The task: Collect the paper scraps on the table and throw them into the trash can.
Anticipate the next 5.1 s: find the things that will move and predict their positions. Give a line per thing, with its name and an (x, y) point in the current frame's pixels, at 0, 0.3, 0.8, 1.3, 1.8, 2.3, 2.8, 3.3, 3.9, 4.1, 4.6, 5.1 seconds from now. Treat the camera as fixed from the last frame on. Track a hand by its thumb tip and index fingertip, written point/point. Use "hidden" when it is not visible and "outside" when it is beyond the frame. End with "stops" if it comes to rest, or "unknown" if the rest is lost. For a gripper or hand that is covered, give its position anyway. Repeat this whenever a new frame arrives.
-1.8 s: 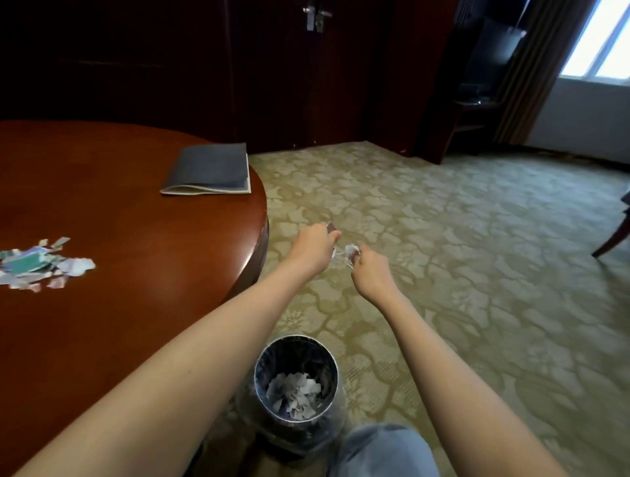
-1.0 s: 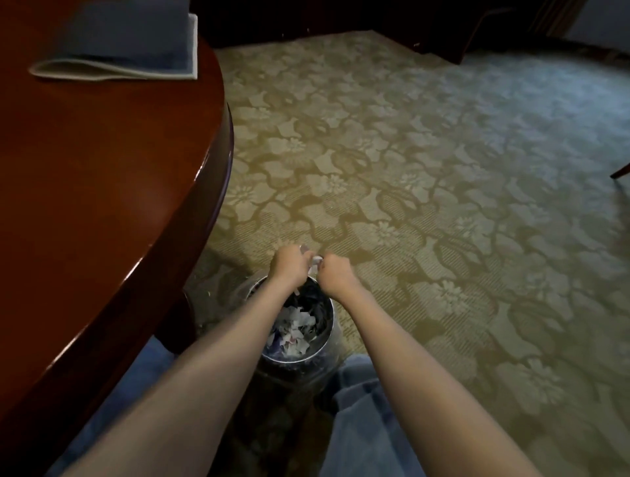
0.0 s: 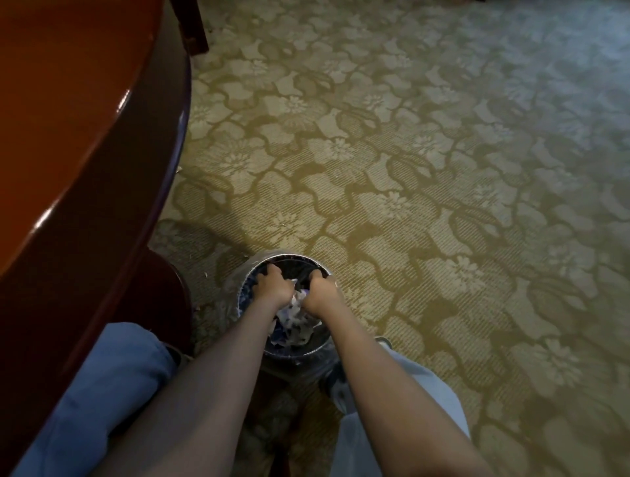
left hand: (287, 279)/(276, 272) (279, 279)/(279, 276) (289, 252)/(288, 253) (303, 184)/(307, 184) outside unknown
right hand: (310, 296)/(315, 278) (313, 295)/(314, 277) (328, 287)/(329, 269) (367, 238)/(357, 202) (292, 123)/(267, 67) outside unknown

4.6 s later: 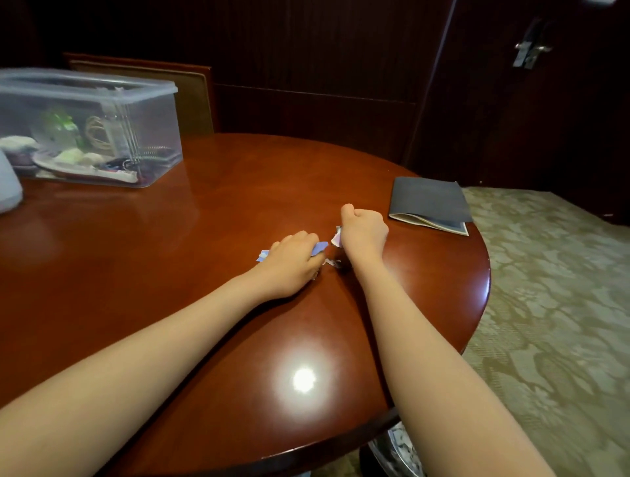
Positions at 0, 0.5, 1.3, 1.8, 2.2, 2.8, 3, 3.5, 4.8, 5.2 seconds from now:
bunch of colorful paper scraps: (325, 252) (301, 265) (298, 267) (297, 268) (292, 266) (317, 263) (316, 262) (281, 277) (342, 232) (296, 274)
left hand: (321, 243)/(310, 257) (271, 238)/(285, 220) (283, 263)/(271, 243) (278, 227)/(271, 241) (275, 230)/(281, 231) (317, 261)/(297, 258) (315, 254)/(302, 256) (273, 233)/(267, 241) (321, 208)/(331, 219) (275, 226)/(260, 239)
right hand: (353, 206)/(347, 231) (337, 215)/(341, 237) (324, 224)/(331, 237) (333, 210)/(332, 243) (309, 213)/(318, 248) (334, 215)/(336, 228) (327, 226)/(333, 229) (329, 222)/(335, 251) (352, 206)/(342, 213) (363, 200)/(359, 223)

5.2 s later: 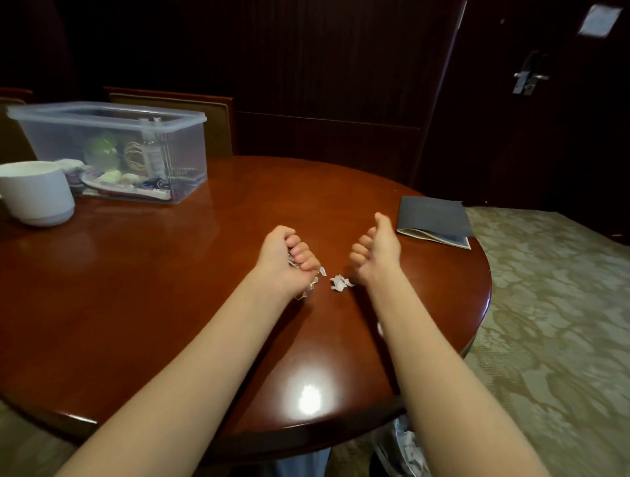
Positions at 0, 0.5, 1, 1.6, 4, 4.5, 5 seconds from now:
bunch of colorful paper scraps: (317, 277) (304, 287) (275, 286) (322, 316) (325, 456) (329, 462) (343, 460)
left hand: (299, 236)/(289, 245) (253, 246)/(249, 246) (248, 257)/(257, 245) (323, 296)/(334, 289) unknown
right hand: (376, 214)/(372, 234) (312, 253)/(317, 257) (280, 255)/(285, 261) (355, 266)/(364, 277) (261, 291)/(272, 295) (280, 336)/(295, 340) (285, 347)/(302, 350)

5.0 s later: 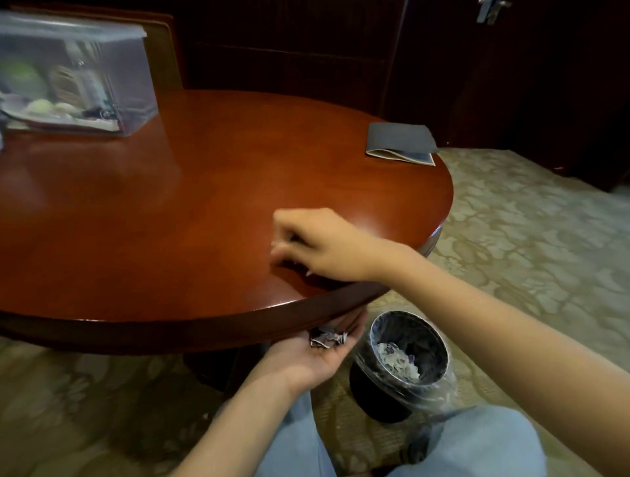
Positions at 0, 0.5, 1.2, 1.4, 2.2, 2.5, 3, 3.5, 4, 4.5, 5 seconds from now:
bunch of colorful paper scraps: (328, 337) (325, 336) (329, 337) (333, 335) (331, 337) (331, 338) (332, 339) (329, 345) (338, 343) (342, 336) (345, 334)
left hand: (321, 294)/(342, 318) (326, 308)/(363, 317) (338, 308)/(375, 311) (341, 309)/(383, 319) (337, 305)/(376, 306) (340, 308)/(375, 303) (336, 303)/(375, 300) (335, 302)/(377, 304) (345, 318)/(388, 322) (347, 304)/(382, 299) (343, 297)/(375, 286)
right hand: (266, 247)/(283, 243) (275, 220)/(286, 218) (262, 246)/(279, 245) (268, 245)/(284, 244) (266, 261)/(283, 259) (269, 260)/(286, 259) (276, 274)/(296, 274) (287, 277)/(304, 278) (320, 247)/(332, 247) (317, 247)/(329, 246) (318, 276)/(330, 276)

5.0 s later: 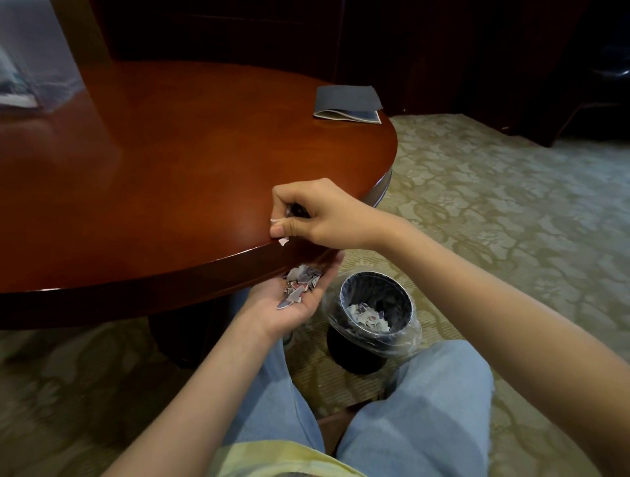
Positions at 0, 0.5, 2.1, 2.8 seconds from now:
bunch of colorful paper scraps: (300, 282) (317, 286) (390, 291) (385, 296)
left hand: (297, 250)/(327, 238) (323, 258)/(356, 259) (385, 277)/(395, 273) (371, 265)/(378, 280)
right hand: (266, 229)/(278, 227) (300, 210)/(316, 211) (392, 270)/(393, 276) (394, 283)/(396, 282)

